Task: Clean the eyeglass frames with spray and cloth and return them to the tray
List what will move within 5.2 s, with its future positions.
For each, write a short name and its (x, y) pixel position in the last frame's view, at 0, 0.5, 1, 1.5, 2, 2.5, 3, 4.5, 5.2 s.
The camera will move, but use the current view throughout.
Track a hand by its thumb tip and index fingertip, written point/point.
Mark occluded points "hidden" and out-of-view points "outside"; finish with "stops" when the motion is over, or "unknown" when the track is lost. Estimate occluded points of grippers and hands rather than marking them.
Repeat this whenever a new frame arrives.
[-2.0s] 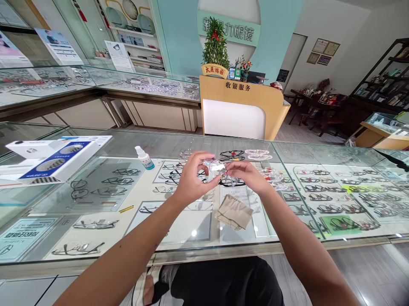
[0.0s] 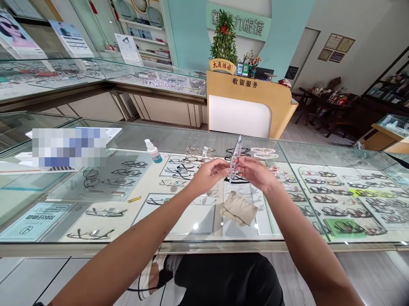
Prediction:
clear eyeglasses: (235, 158) (233, 160) (270, 149) (268, 162) (267, 163) (263, 162) (263, 162) hidden hidden
clear pale pink eyeglasses: (264, 156) (264, 156) (264, 156) (264, 156) (264, 156) (264, 156) (258, 153) (226, 166) (234, 163)
left hand: (233, 170)/(229, 169) (234, 171)/(229, 171) (228, 160)/(224, 163) (227, 160)/(223, 163) (226, 160)/(223, 163) (222, 158)/(220, 161) (218, 156)/(218, 160) (229, 167)/(225, 169) (221, 159)/(219, 158)
right hand: (239, 159)/(238, 161) (236, 162)/(235, 165) (272, 147)/(270, 149) (273, 153)/(275, 157) (274, 154)/(275, 157) (285, 143)/(280, 144) (278, 141)/(275, 141) (231, 165)/(231, 165) (237, 163)/(239, 165)

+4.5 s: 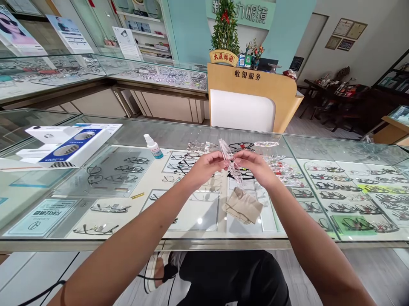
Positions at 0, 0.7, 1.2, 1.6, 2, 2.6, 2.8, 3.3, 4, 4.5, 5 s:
clear pale pink eyeglasses: (230, 161) (239, 158) (244, 154) (233, 157) (235, 156) (252, 143) (254, 143) (250, 145) (262, 139) (244, 145) (223, 155)
small spray bottle: (154, 147) (154, 147) (154, 147) (154, 147) (154, 147) (154, 147) (153, 146) (150, 144) (154, 137) (182, 152) (196, 157)
left hand: (232, 162)/(228, 164) (224, 153)/(221, 153) (206, 140)/(215, 145) (230, 165)/(232, 164) (229, 160)/(225, 163) (191, 138)/(185, 128) (157, 133)/(132, 115) (159, 143)/(139, 131) (167, 132)/(162, 140) (169, 122)/(186, 155) (198, 137)/(203, 165)
right hand: (235, 160)/(234, 160) (241, 158)/(243, 160) (246, 160)/(245, 159) (236, 165)/(235, 165) (236, 161)/(238, 161) (253, 146)/(254, 148) (255, 146)/(257, 147) (253, 146)/(255, 148) (263, 141)/(266, 144) (248, 149)/(251, 152) (229, 165)/(227, 161)

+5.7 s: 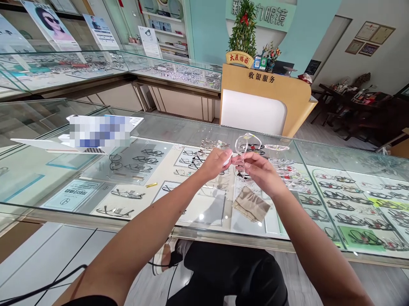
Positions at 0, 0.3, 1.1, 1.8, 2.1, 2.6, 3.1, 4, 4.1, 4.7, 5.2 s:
clear pale pink eyeglasses: (242, 154) (248, 152) (259, 149) (265, 147) (273, 144) (272, 143) (272, 143) (260, 145) (260, 145) (257, 147) (252, 148)
small spray bottle: (226, 161) (231, 167) (200, 152) (175, 140) stops
beige cleaning cloth: (251, 205) (251, 205) (251, 205) (251, 205) (251, 205) (247, 209) (243, 167) (248, 165) (249, 165) (251, 166) (240, 166)
left hand: (234, 148)/(224, 168) (243, 160)/(227, 175) unknown
right hand: (245, 164)/(242, 160) (251, 158)/(248, 154) (264, 151)/(261, 151) (268, 150)/(266, 151) (276, 146)/(273, 146) (275, 146)/(272, 146) (275, 146)/(272, 147) (262, 150)/(261, 151) (263, 150)/(261, 151) (258, 152)/(256, 153) (252, 154)/(252, 156)

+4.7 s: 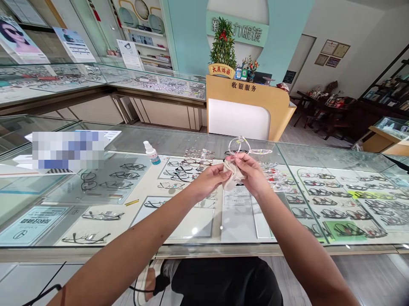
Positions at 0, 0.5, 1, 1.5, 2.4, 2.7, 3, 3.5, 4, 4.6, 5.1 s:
clear pale pink eyeglasses: (235, 154) (231, 156) (231, 156) (231, 156) (233, 155) (232, 155) (231, 155) (229, 157) (240, 153) (230, 159) (227, 161)
beige cleaning cloth: (232, 173) (221, 173) (222, 172) (223, 174) (226, 172) (229, 173) (229, 174) (227, 176) (228, 173) (218, 165) (220, 164)
left hand: (234, 171)/(236, 172) (227, 161)/(229, 170) (228, 162)/(228, 169) (227, 163)/(230, 170) (227, 165)/(231, 162) (229, 171)/(234, 169) (234, 174)/(232, 172) (231, 165)/(233, 172) (225, 162)/(230, 168) (216, 152)/(219, 157) (219, 156)/(222, 160)
right hand: (235, 159)/(235, 160) (230, 162)/(232, 163) (229, 163)/(231, 164) (232, 160)/(233, 162) (233, 159)/(235, 161) (234, 159)/(235, 162) (232, 159)/(233, 162) (229, 163)/(230, 165) (240, 156)/(241, 159) (231, 168)/(232, 168) (227, 168)/(228, 171)

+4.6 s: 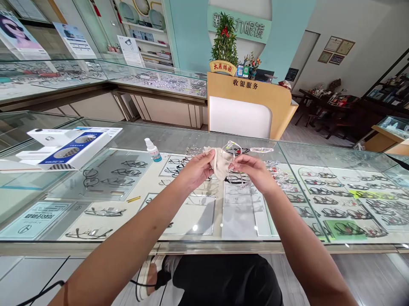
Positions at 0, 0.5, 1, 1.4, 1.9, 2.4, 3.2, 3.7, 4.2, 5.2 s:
clear pale pink eyeglasses: (232, 157) (229, 159) (228, 160) (227, 162) (225, 164) (225, 164) (227, 164) (226, 166) (228, 164) (243, 153)
beige cleaning cloth: (220, 162) (222, 162) (221, 161) (221, 158) (218, 160) (218, 160) (219, 162) (216, 162) (220, 161) (221, 174)
left hand: (217, 150)/(220, 154) (220, 154)/(224, 158) (223, 156)/(224, 159) (226, 160)/(224, 162) (225, 160)/(223, 163) (220, 154)/(222, 162) (223, 159)/(224, 160) (223, 155)/(220, 161) (227, 165)/(226, 158) (227, 162)/(226, 169)
right hand: (233, 165)/(233, 166) (228, 166)/(230, 168) (228, 166)/(226, 169) (224, 169)/(226, 171) (222, 172)/(225, 174) (223, 170)/(225, 174) (226, 167)/(230, 173) (221, 171)/(226, 176) (226, 168)/(230, 172) (245, 155)/(247, 161)

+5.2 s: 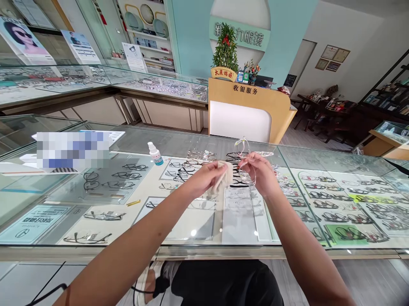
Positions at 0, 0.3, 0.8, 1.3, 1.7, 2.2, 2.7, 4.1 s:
clear pale pink eyeglasses: (244, 157) (246, 158) (234, 159) (231, 169) (230, 167) (227, 158) (225, 158) (238, 86)
beige cleaning cloth: (223, 178) (230, 204) stops
left hand: (229, 166)/(227, 172) (241, 196)/(242, 197) (228, 170)/(220, 145) (234, 180)/(230, 154) (231, 174)/(225, 152) (220, 162)/(206, 145) (220, 162)/(205, 149) (233, 98)/(200, 63)
right hand: (247, 159)/(248, 164) (247, 158)/(249, 164) (241, 168)/(241, 171) (239, 178)/(241, 180) (243, 167)/(240, 171) (239, 169)/(243, 158) (236, 164)/(247, 157) (261, 111)/(269, 94)

